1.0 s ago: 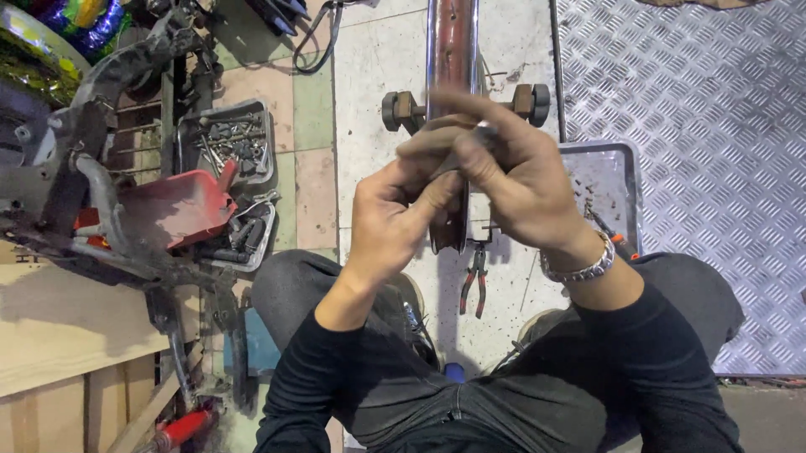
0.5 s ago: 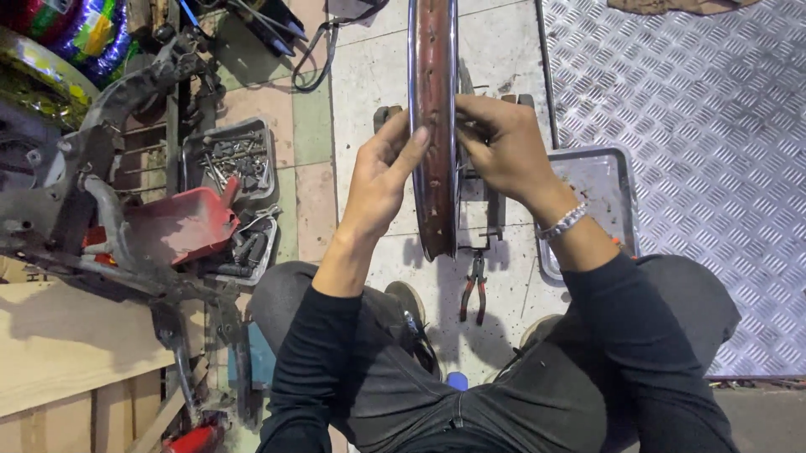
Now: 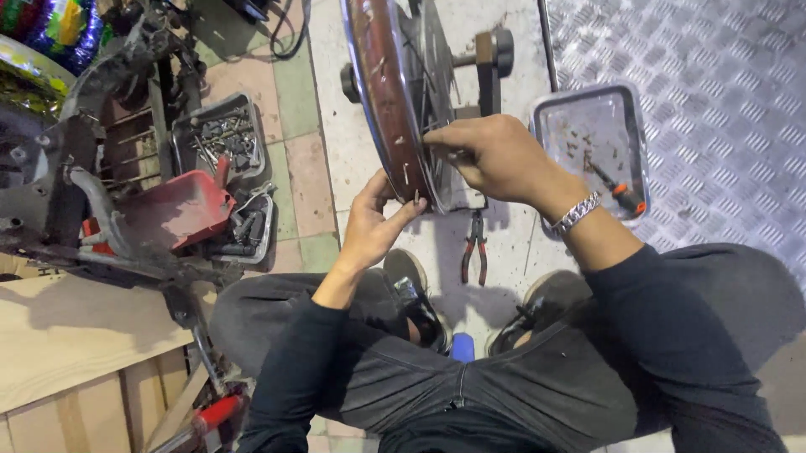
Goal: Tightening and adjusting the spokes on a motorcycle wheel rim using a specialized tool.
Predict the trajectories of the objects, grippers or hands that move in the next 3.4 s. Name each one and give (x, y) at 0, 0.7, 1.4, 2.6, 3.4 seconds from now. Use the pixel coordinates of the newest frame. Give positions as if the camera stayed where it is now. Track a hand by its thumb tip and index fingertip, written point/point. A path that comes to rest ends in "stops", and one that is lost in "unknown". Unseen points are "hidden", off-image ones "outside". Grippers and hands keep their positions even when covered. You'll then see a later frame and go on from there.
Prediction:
metal spoke wrench: hidden (457, 215) (483, 207) (456, 219) (425, 180)
spoked motorcycle wheel with rusty chrome rim: (397, 88) (404, 107) (397, 102) (376, 89) (372, 65)
left hand: (427, 205)/(415, 172) (439, 223)/(429, 214) (449, 202)/(447, 191) (395, 201)/(407, 179) (396, 193)/(400, 179)
right hand: (451, 153)/(427, 145) (460, 218)/(441, 195) (475, 214)/(467, 206) (448, 221)/(439, 213) (438, 184)/(439, 176)

